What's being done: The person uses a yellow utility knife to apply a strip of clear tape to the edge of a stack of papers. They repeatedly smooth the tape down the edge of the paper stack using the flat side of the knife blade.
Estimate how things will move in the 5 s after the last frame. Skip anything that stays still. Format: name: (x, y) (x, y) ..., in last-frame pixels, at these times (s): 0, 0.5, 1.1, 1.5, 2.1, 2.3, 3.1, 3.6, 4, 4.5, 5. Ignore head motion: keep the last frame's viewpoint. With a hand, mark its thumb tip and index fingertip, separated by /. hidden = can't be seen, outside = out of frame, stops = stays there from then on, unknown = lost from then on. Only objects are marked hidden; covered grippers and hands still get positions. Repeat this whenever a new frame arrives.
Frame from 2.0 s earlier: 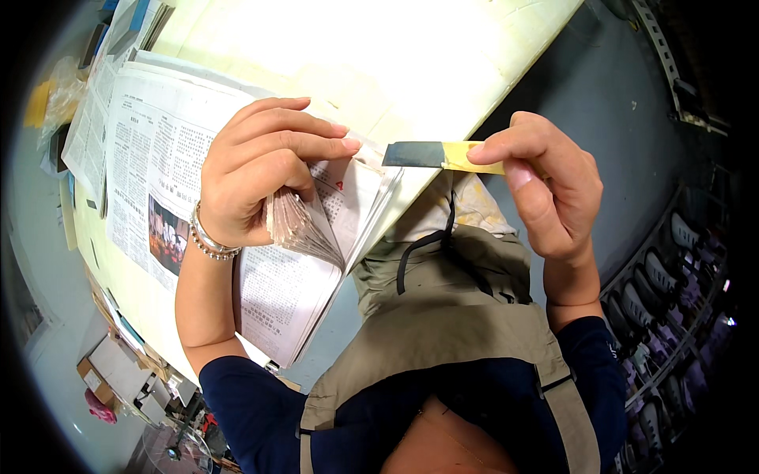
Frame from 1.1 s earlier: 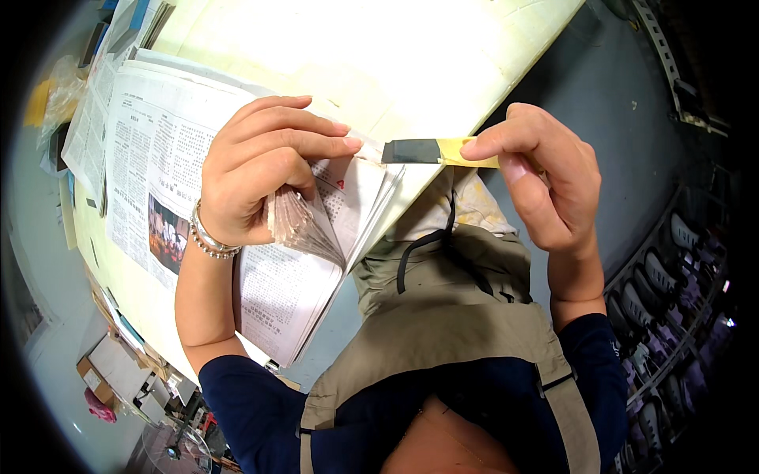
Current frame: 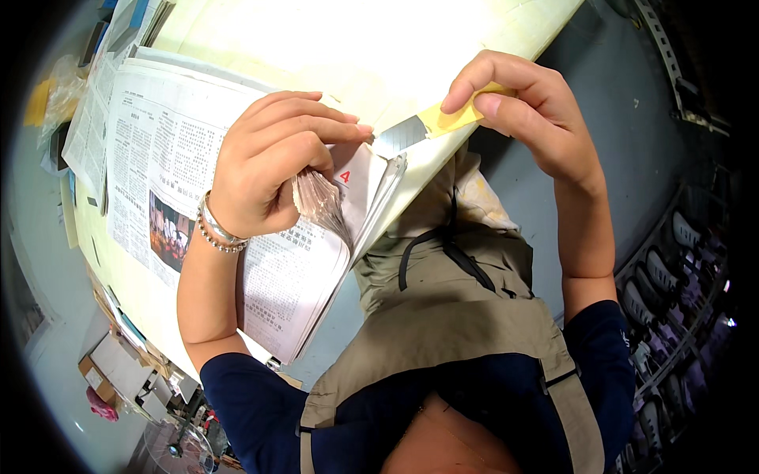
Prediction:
yellow utility knife: (435, 120) (410, 134) (422, 148) (425, 134) (414, 148) (411, 176) (322, 345) (454, 178) (452, 157) (441, 120) (383, 120)
stack of newspapers: (301, 245) (302, 246) (298, 256) (297, 255) (299, 253) (301, 256) (266, 276) (277, 266) (295, 259) stops
left hand: (333, 176)/(307, 175) (325, 164)/(321, 167) (321, 166)/(313, 162) (296, 153)/(318, 157) (316, 155)/(321, 156) (325, 160)/(329, 160) (250, 119)/(259, 115) (302, 178)/(275, 160) (336, 211)/(301, 171) (335, 206)/(295, 185) (320, 196)/(299, 187)
right hand: (485, 107)/(448, 110) (432, 115)/(411, 131) (461, 136)/(434, 151) (442, 106)/(420, 112) (429, 121)/(410, 131) (422, 148)/(409, 159) (317, 352)/(319, 345) (483, 183)/(473, 168) (477, 161)/(467, 151) (470, 152)/(451, 137) (371, 179)/(385, 170)

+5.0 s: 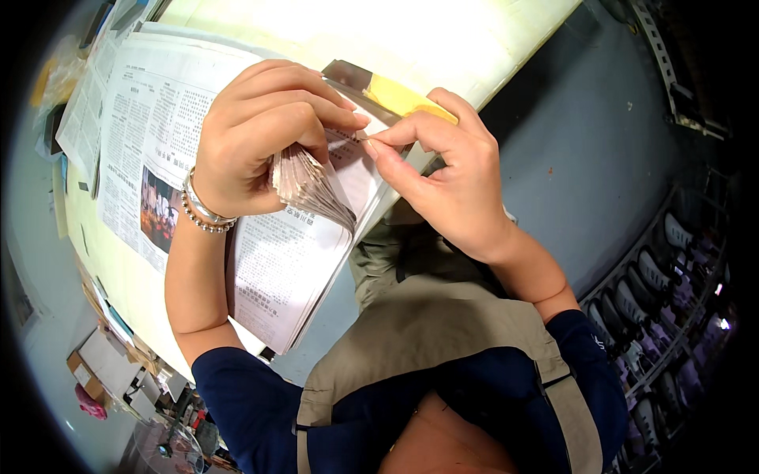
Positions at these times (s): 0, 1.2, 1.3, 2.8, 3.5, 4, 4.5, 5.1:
yellow utility knife: (390, 95) (451, 99) (447, 98) (407, 149) (312, 341) (484, 127) (468, 126) (467, 121)
stack of newspapers: (294, 235) (301, 231) (302, 230) (290, 233) (267, 246) (294, 235) (297, 231) (299, 228)
left hand: (324, 165)/(304, 152) (352, 189)/(314, 146) (354, 188)/(315, 146) (323, 151)/(307, 131) (248, 90)/(260, 99) (327, 121)/(320, 115) (293, 141)/(317, 122) (336, 161)/(300, 137)
right hand: (376, 153)/(391, 144) (486, 77)/(457, 85) (480, 74)/(453, 83) (424, 132)/(399, 140) (310, 346)/(307, 337) (512, 141)/(497, 122) (496, 137)/(479, 118) (498, 127)/(480, 111)

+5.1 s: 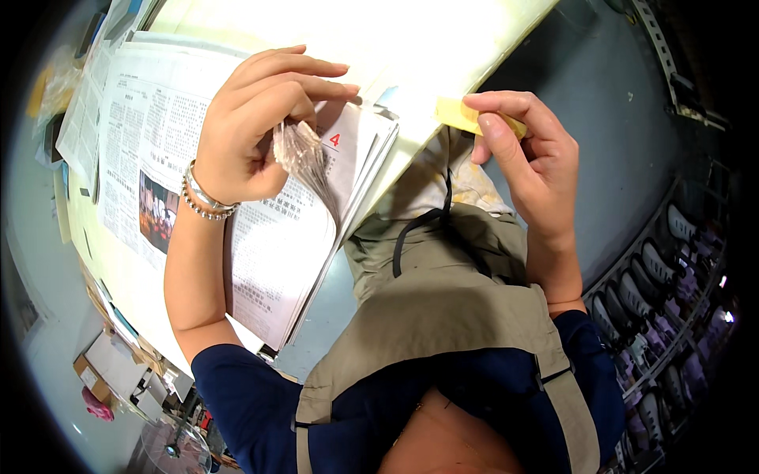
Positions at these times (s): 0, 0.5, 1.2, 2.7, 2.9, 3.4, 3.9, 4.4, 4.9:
yellow utility knife: (453, 113) (456, 124) (447, 124) (410, 99) (395, 104) (396, 123) (335, 264) (387, 258) (437, 126)
stack of newspapers: (287, 225) (285, 228) (282, 229) (286, 229) (287, 229) (288, 228) (269, 238) (281, 230) (285, 228)
left hand: (321, 158)/(285, 136) (303, 142)/(285, 138) (321, 147)/(285, 142) (305, 138)/(300, 122) (300, 132)/(303, 119) (287, 121)/(310, 109) (301, 119)/(274, 109) (303, 124)/(298, 111) (319, 160)/(282, 134)
right hand: (485, 117)/(466, 102) (496, 127)/(472, 114) (489, 129)/(467, 116) (426, 76)/(401, 89) (414, 78)/(390, 89) (408, 103)/(383, 109) (335, 264)/(327, 262) (405, 251)/(385, 245) (470, 132)/(451, 112)

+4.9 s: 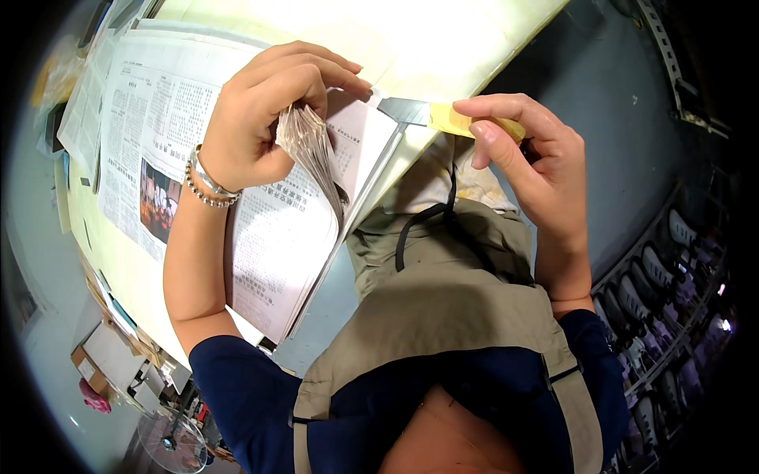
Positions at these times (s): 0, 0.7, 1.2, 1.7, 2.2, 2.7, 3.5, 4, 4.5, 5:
yellow utility knife: (448, 118) (467, 105) (469, 123) (459, 132) (413, 67) (391, 66) (459, 38) (450, 79) (404, 97) (415, 115)
left hand: (328, 149)/(290, 122) (336, 145)/(291, 133) (330, 142)/(285, 137) (333, 138)/(286, 140) (324, 143)/(293, 131) (325, 141)/(291, 134) (337, 145)/(302, 125) (343, 151)/(299, 130) (341, 162)/(310, 126) (329, 160)/(308, 123)
right hand: (481, 125)/(463, 105) (502, 113)/(483, 97) (506, 124)/(487, 111) (496, 141)/(480, 124) (400, 133)/(391, 114) (361, 136)/(377, 132) (491, 55)/(460, 32) (480, 57)/(455, 61) (408, 68)/(399, 86) (423, 90)/(408, 107)

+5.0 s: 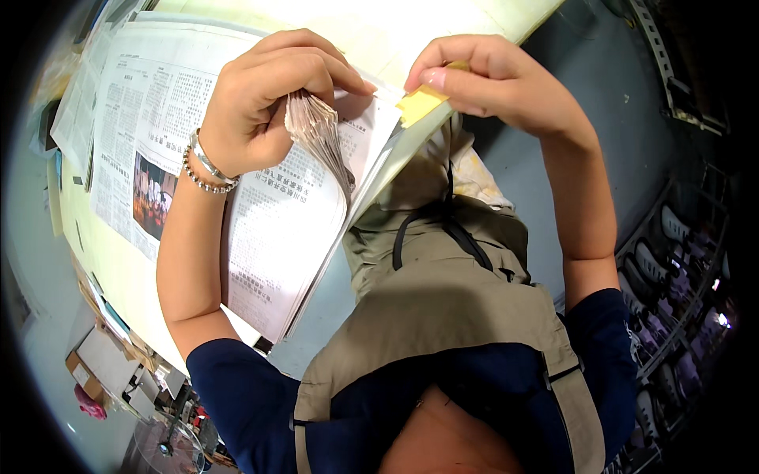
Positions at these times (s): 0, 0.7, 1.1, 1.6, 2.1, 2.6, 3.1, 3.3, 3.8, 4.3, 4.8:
yellow utility knife: (416, 107) (308, 309) (403, 224) (455, 118) (467, 103) (473, 102) (466, 113) (471, 102) (472, 98) stops
stack of newspapers: (289, 214) (264, 223) (284, 215) (293, 209) stops
left hand: (333, 147)/(310, 113) (299, 97)/(276, 84) (325, 116)/(302, 104) (336, 128)/(297, 115) (332, 133)/(299, 115) (323, 128)/(287, 128) (335, 129)/(284, 129) (338, 147)/(295, 126) (335, 144)/(300, 123) (323, 132)/(307, 119) (317, 137)/(302, 120)
right hand: (426, 82)/(409, 99) (305, 316)/(305, 309) (425, 213)/(409, 209) (490, 111)/(475, 101) (496, 106)/(482, 93) (504, 103)/(490, 92) (501, 115)/(489, 99) (505, 106)/(492, 89) (504, 98)/(492, 87) stops

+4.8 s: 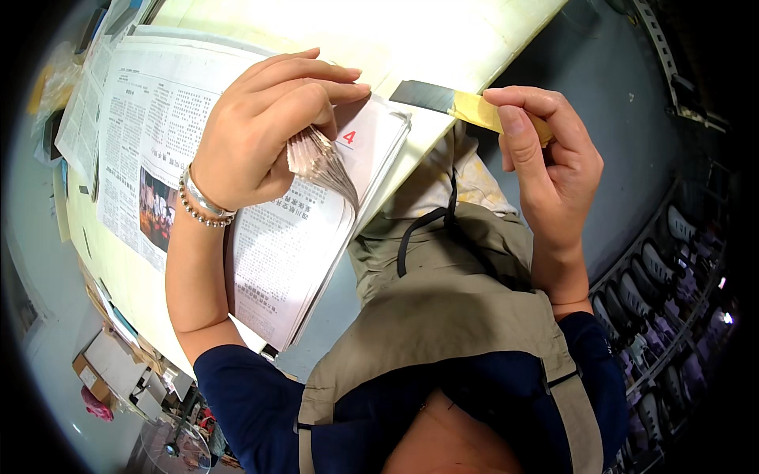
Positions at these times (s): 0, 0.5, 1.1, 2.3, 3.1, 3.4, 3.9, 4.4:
yellow utility knife: (471, 109) (473, 108) (463, 57) (381, 72) (367, 70) (355, 69) (387, 50) (456, 67)
left hand: (317, 154)/(301, 138) (337, 153)/(299, 136) (330, 154)/(292, 141) (327, 140)/(286, 139) (328, 134)/(283, 134) (325, 133)/(280, 135) (326, 138)/(302, 126) (331, 141)/(326, 124)
right hand: (500, 109)/(490, 99) (502, 110)/(492, 100) (483, 107)/(459, 89) (360, 135)/(381, 134) (347, 132)/(358, 121) (330, 138)/(351, 122) (365, 111)/(387, 101) (492, 39)/(460, 42)

